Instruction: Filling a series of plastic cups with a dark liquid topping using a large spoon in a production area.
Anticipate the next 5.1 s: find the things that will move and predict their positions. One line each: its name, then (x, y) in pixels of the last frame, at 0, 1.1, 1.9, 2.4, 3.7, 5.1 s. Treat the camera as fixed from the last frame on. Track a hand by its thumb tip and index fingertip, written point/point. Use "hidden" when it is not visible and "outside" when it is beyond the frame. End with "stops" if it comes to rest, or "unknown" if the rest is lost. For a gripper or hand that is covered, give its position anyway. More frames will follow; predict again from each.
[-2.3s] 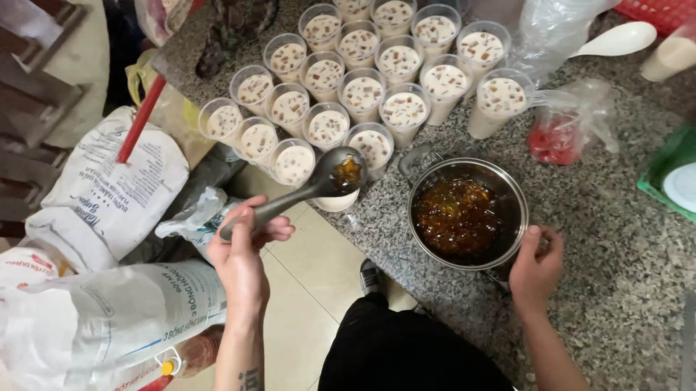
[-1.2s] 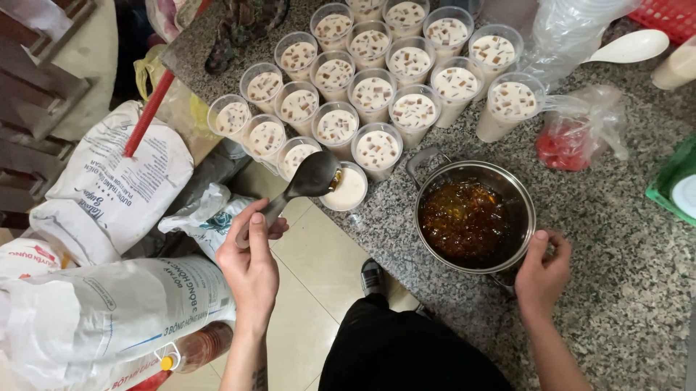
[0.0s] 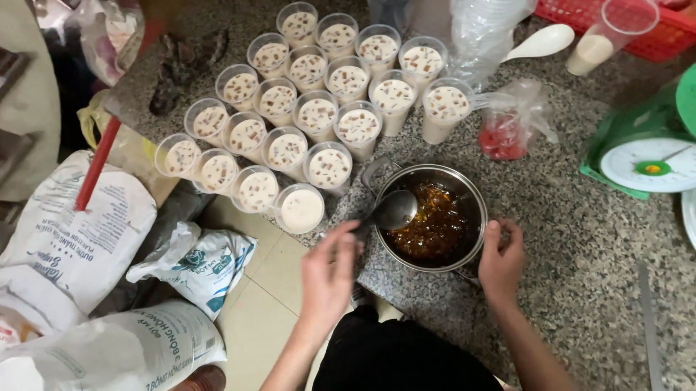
large metal spoon: (373, 218) (397, 216) (286, 65) (284, 18) (336, 87) (376, 197)
left hand: (348, 238)/(358, 223) (353, 223)/(369, 215) (215, 77)/(241, 68) (248, 21)/(263, 16) (274, 91)/(297, 87) (339, 203)/(353, 194)

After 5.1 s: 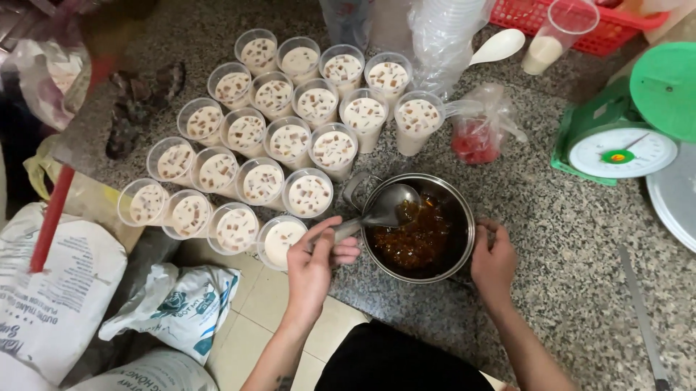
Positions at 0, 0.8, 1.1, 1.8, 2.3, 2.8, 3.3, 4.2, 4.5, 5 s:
large metal spoon: (365, 219) (306, 73) (307, 65) (305, 54) (384, 213) (378, 226) (377, 218) (353, 72) (365, 62) (379, 68)
left hand: (329, 231)/(341, 219) (275, 84)/(282, 70) (292, 72)/(293, 58) (288, 85)/(282, 59) (370, 236)/(379, 222) (353, 241)/(359, 228) (334, 227)/(349, 216) (332, 80)/(336, 63) (354, 78)/(354, 55) (367, 100)/(378, 74)

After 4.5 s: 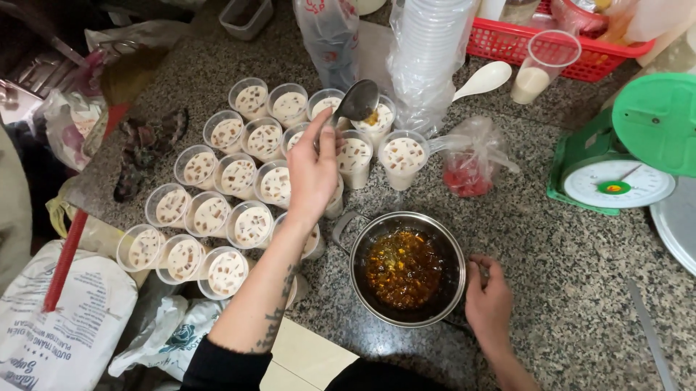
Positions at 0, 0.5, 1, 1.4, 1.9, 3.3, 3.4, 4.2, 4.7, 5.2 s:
large metal spoon: (339, 113) (352, 119) (358, 214) (372, 265) (361, 270) (376, 152) (380, 157) (366, 267) (367, 276) (364, 264)
left hand: (329, 129)/(330, 107) (343, 149)/(352, 125) (325, 244)/(343, 227) (360, 297)/(368, 281) (329, 286)/(340, 270) (359, 188)/(363, 165) (373, 199)/(380, 175) (352, 299)/(357, 280) (335, 291)/(345, 276) (315, 275)/(333, 264)

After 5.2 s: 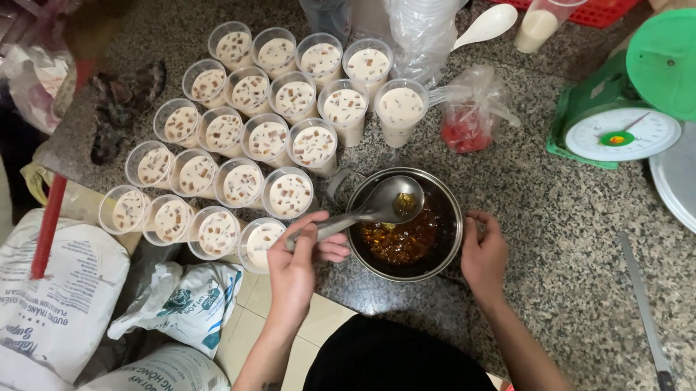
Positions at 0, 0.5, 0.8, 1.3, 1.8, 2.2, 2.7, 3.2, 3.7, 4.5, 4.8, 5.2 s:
large metal spoon: (360, 215) (297, 121) (300, 105) (314, 98) (367, 220) (370, 233) (355, 221) (363, 220) (306, 155) (239, 101) (242, 106) (296, 147)
left hand: (309, 226)/(328, 215) (246, 141)/(262, 124) (283, 124)/(284, 101) (310, 159)/(315, 135) (359, 249)/(367, 236) (342, 248)/(350, 235) (326, 239)/(335, 224) (313, 229)/(331, 220) (237, 176)/(263, 162) (210, 113)/(219, 99) (200, 123)/(212, 109) (226, 168)/(253, 151)

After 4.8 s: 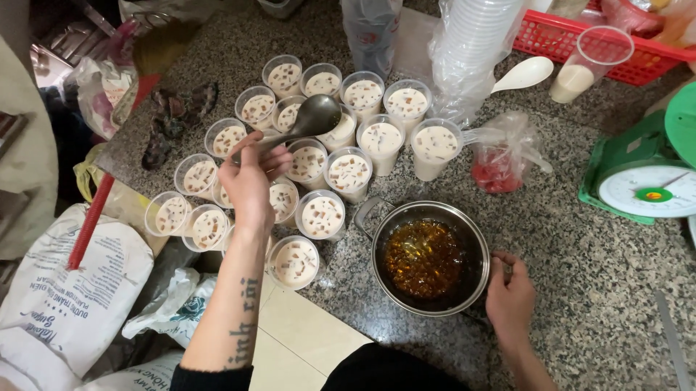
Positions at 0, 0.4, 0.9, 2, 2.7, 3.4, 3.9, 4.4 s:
large metal spoon: (291, 134) (339, 177) (391, 245) (380, 242) (246, 127) (258, 107) (324, 148) (394, 257)
left hand: (253, 145)/(265, 134) (274, 190)/(300, 177) (379, 271)/(391, 259) (329, 242)/(348, 236) (209, 140)/(223, 127) (256, 138)/(257, 119) (291, 189)/(300, 169) (382, 284)/(395, 270)

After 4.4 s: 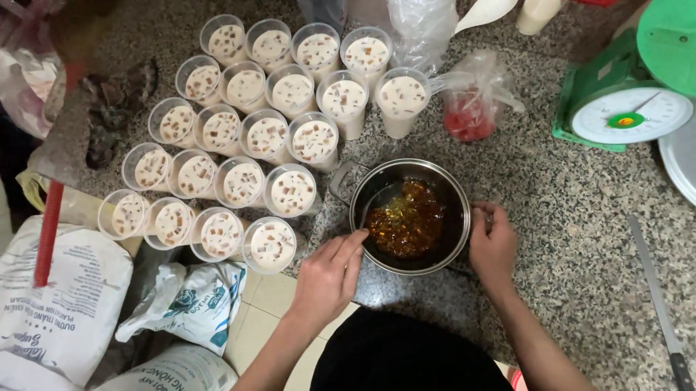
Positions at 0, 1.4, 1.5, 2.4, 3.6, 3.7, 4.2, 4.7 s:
large metal spoon: (368, 220) (295, 166) (250, 148) (134, 85) (372, 230) (368, 228) stops
left hand: (359, 249)/(371, 234) (213, 189)/(240, 171) (163, 173)/(190, 156) (113, 98)/(122, 86) (370, 258)/(378, 243) (370, 259)/(376, 242) (340, 253)/(352, 237) (316, 248)/(334, 231)

